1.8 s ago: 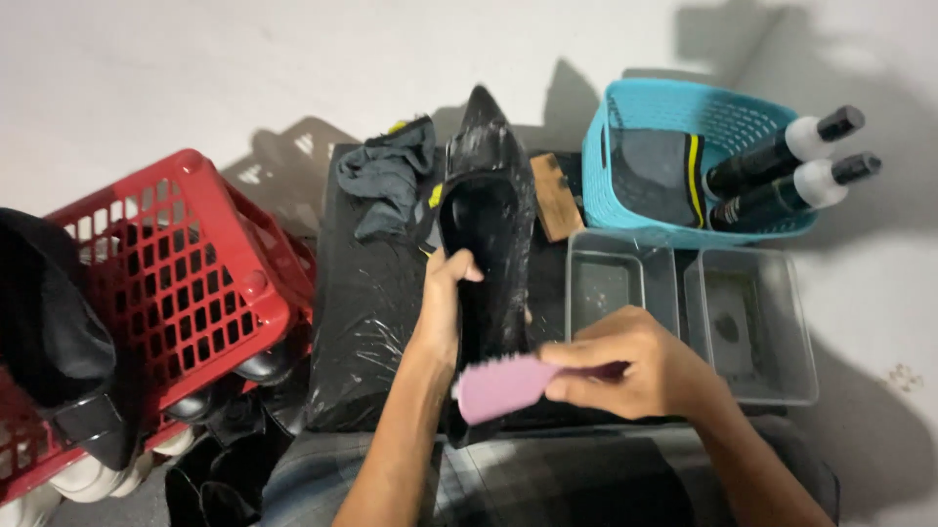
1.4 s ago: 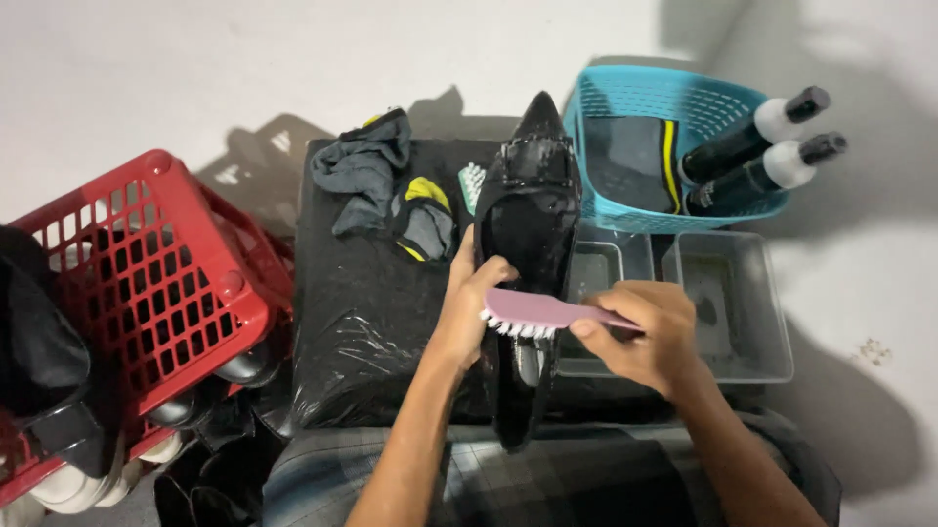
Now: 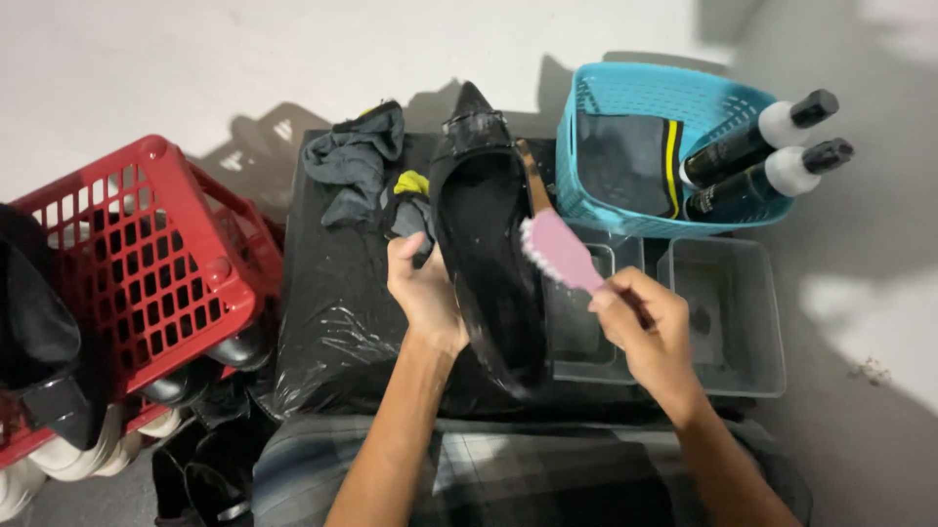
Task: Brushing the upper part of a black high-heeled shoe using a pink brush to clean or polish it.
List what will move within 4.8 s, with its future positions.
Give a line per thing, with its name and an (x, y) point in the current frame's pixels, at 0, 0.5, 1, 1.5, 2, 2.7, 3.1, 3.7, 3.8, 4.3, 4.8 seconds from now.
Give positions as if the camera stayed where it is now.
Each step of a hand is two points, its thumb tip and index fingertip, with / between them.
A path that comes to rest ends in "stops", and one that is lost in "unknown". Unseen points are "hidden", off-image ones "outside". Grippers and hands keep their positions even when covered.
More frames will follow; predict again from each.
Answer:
black pointed shoe with buckle: (492, 246) (461, 235) (508, 247) (508, 270) (503, 268) (502, 269) (505, 273) (497, 275) (483, 275) (469, 251) (468, 229)
pink brush: (575, 266) (552, 305) (578, 306) (570, 250) (554, 229) (544, 240) (578, 199) (585, 203) (572, 196) (565, 178) (529, 194)
left hand: (415, 244)/(472, 206) (415, 251)/(459, 224) (460, 250)/(491, 255) (497, 289)/(509, 213) (506, 300)/(494, 214) (516, 305)/(481, 216) (530, 304)/(506, 225) (492, 311)/(494, 274) (472, 310)/(477, 269) (439, 266)/(447, 222) (448, 252)/(439, 205)
right hand: (597, 296)/(593, 318) (562, 330)/(568, 361) (593, 324)/(613, 352) (589, 295)/(593, 250) (570, 268)/(564, 239) (562, 276)/(555, 236) (591, 230)/(589, 198) (603, 234)/(604, 202) (588, 225)/(589, 195) (580, 211)/(582, 180) (534, 234)/(547, 200)

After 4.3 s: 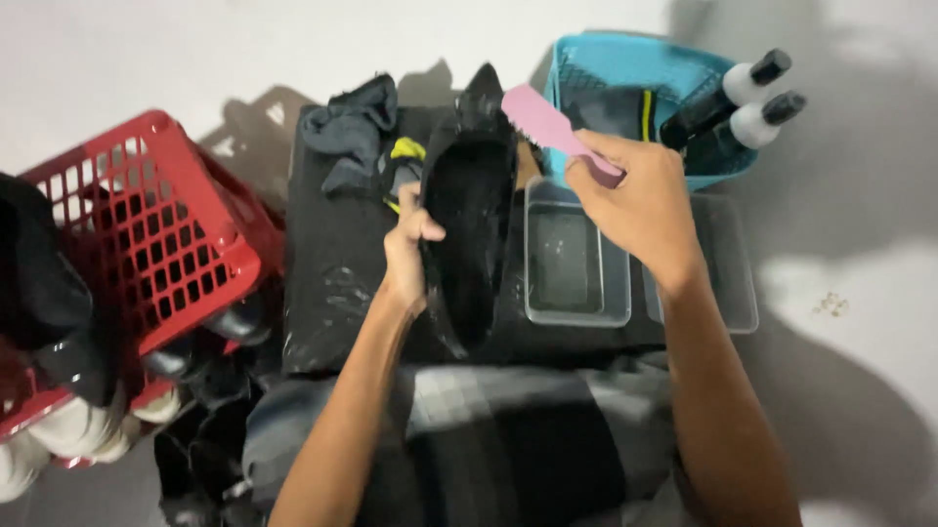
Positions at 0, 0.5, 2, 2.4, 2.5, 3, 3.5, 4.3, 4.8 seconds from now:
black pointed shoe with buckle: (469, 214) (468, 192) (475, 216) (479, 214) (486, 227) (476, 236) (454, 155) (474, 220) (474, 197)
pink brush: (558, 133) (526, 149) (526, 139) (537, 159) (529, 167) (534, 186) (525, 134) (537, 193) (462, 303)
left hand: (442, 227)/(446, 188) (450, 214)/(438, 172) (503, 158)/(476, 192) (500, 180)/(507, 200) (499, 205)/(502, 221) (518, 188)/(494, 207) (479, 136)/(462, 138) (497, 193)/(499, 208) (488, 174)/(500, 197)
right hand: (573, 162)/(573, 135) (532, 185)/(542, 155) (531, 166)/(533, 139) (549, 183)/(554, 158) (533, 189)/(540, 163) (543, 196)/(540, 171) (537, 159)/(545, 144) (544, 210)/(548, 186) (469, 307)/(469, 292)

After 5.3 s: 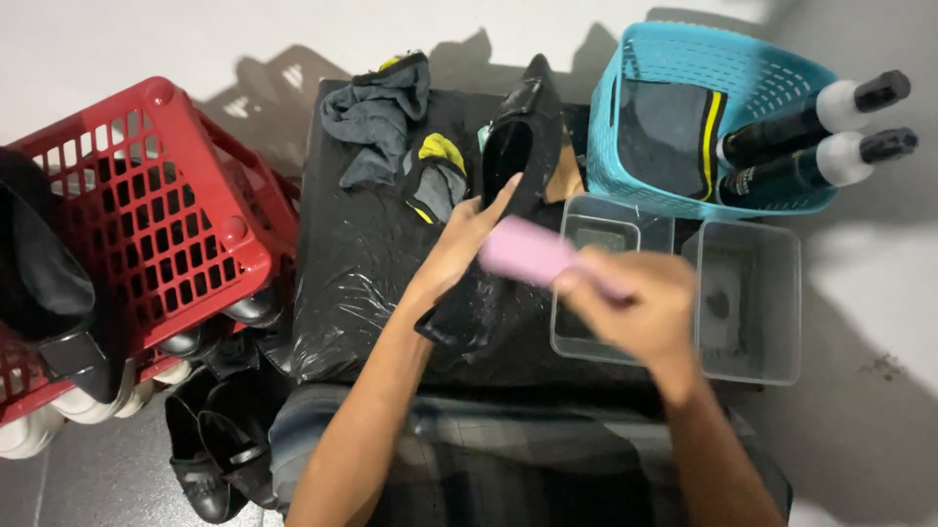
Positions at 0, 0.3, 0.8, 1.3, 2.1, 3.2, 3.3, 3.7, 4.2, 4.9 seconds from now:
black pointed shoe with buckle: (506, 212) (517, 207) (509, 246) (477, 202) (490, 193) (485, 183) (488, 184) (496, 195) (511, 220) (507, 235)
pink brush: (554, 263) (554, 263) (596, 224) (617, 257) (608, 261) (513, 291) (472, 345) (524, 269) (528, 276) (520, 280)
left hand: (504, 188)/(512, 217) (525, 196)/(531, 224) (536, 211)/(543, 227) (461, 193)/(441, 182) (474, 185)/(470, 160) (465, 186)/(472, 206) (466, 200)/(477, 217) (473, 202)/(490, 220) (492, 211)/(508, 233) (501, 230)/(517, 238)
right hand: (563, 278)/(572, 263) (561, 279)/(581, 281) (604, 247)/(607, 277) (643, 253)/(655, 282) (624, 277)/(624, 295) (522, 303)/(555, 329) (489, 332)/(531, 361) (525, 273)/(556, 315) (535, 271)/(575, 316) (524, 274)/(557, 311)

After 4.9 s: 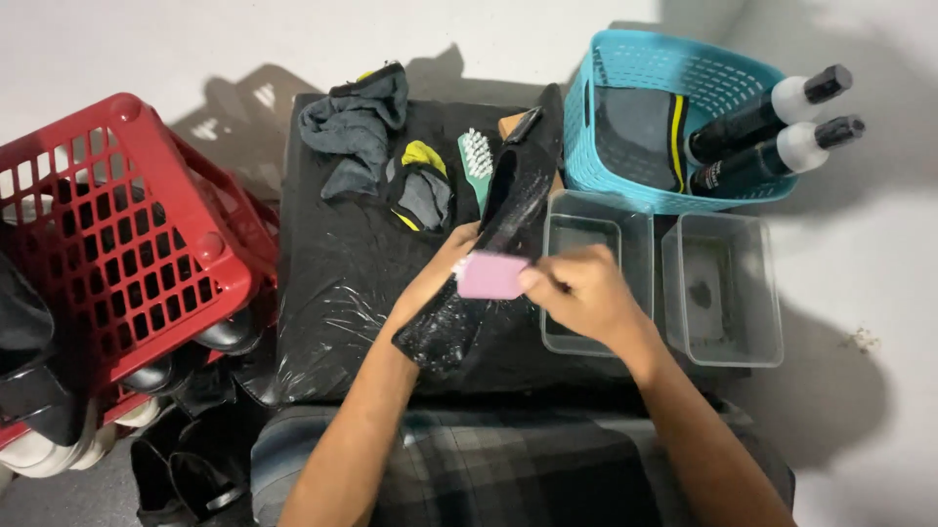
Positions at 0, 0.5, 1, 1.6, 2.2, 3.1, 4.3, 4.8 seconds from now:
black pointed shoe with buckle: (494, 237) (491, 247) (504, 245) (509, 250) (519, 245) (506, 247) (528, 246) (517, 246)
pink brush: (513, 277) (582, 200) (561, 241) (604, 182) (636, 152) (617, 192) (633, 150) (608, 153)
left hand: (488, 232)/(503, 240) (502, 250)/(510, 256) (505, 228)/(524, 232) (512, 226)/(526, 242) (511, 229)/(533, 244) (495, 231)/(517, 234) (518, 309)/(529, 174) (552, 297)/(532, 157)
right hand: (518, 269)/(552, 305) (597, 193)/(613, 251) (568, 243)/(608, 289) (614, 197)/(654, 248) (653, 162)/(673, 234) (639, 195)/(668, 255) (637, 174)/(639, 142) (608, 195)/(614, 167)

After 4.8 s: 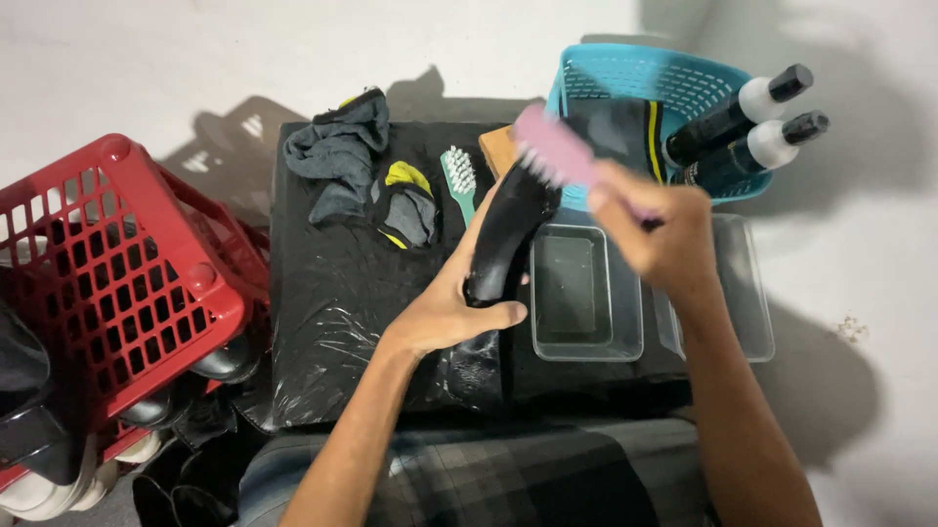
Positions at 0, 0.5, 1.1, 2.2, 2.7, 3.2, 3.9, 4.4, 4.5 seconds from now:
black pointed shoe with buckle: (497, 261) (499, 261) (495, 264) (506, 277) (504, 259) (496, 279) (525, 257) stops
pink brush: (579, 165) (594, 152) (587, 151) (603, 186) (597, 146) (598, 168) (572, 199) (584, 169) (580, 216)
left hand: (534, 308)/(505, 173) (516, 294)/(504, 172) (502, 299)/(487, 194) (481, 287)/(547, 243) (484, 288)/(524, 209) (466, 319)/(505, 239) (542, 308)/(517, 188) (558, 290)/(522, 162) (560, 288)/(524, 157)
right hand: (583, 205)/(586, 178) (603, 193)/(604, 167) (598, 197)/(604, 158) (619, 213)/(612, 183) (613, 186)/(611, 149) (618, 206)/(609, 168) (595, 235)/(590, 210) (597, 212)/(597, 181) (600, 240)/(591, 204)

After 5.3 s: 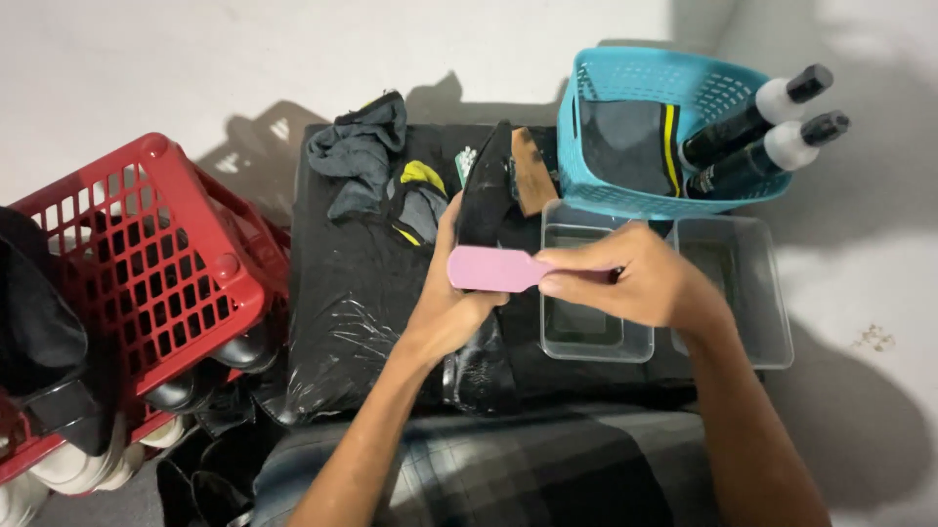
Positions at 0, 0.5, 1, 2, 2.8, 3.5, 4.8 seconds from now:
black pointed shoe with buckle: (481, 271) (498, 269) (484, 266) (461, 266) (467, 263) (470, 258) (495, 246)
pink brush: (528, 269) (535, 217) (547, 192) (502, 249) (507, 303) (539, 189) (539, 203)
left hand: (503, 293)/(470, 197) (512, 291)/(484, 193) (468, 227)/(485, 184) (445, 191)/(445, 172) (433, 192)/(471, 186) (484, 239)/(479, 207) (504, 292)/(483, 191)
right hand: (554, 280)/(530, 254) (547, 237)/(538, 216) (560, 218)/(559, 192) (518, 264)/(505, 243) (530, 315)/(509, 292) (552, 213)/(552, 187) (550, 223)/(545, 203)

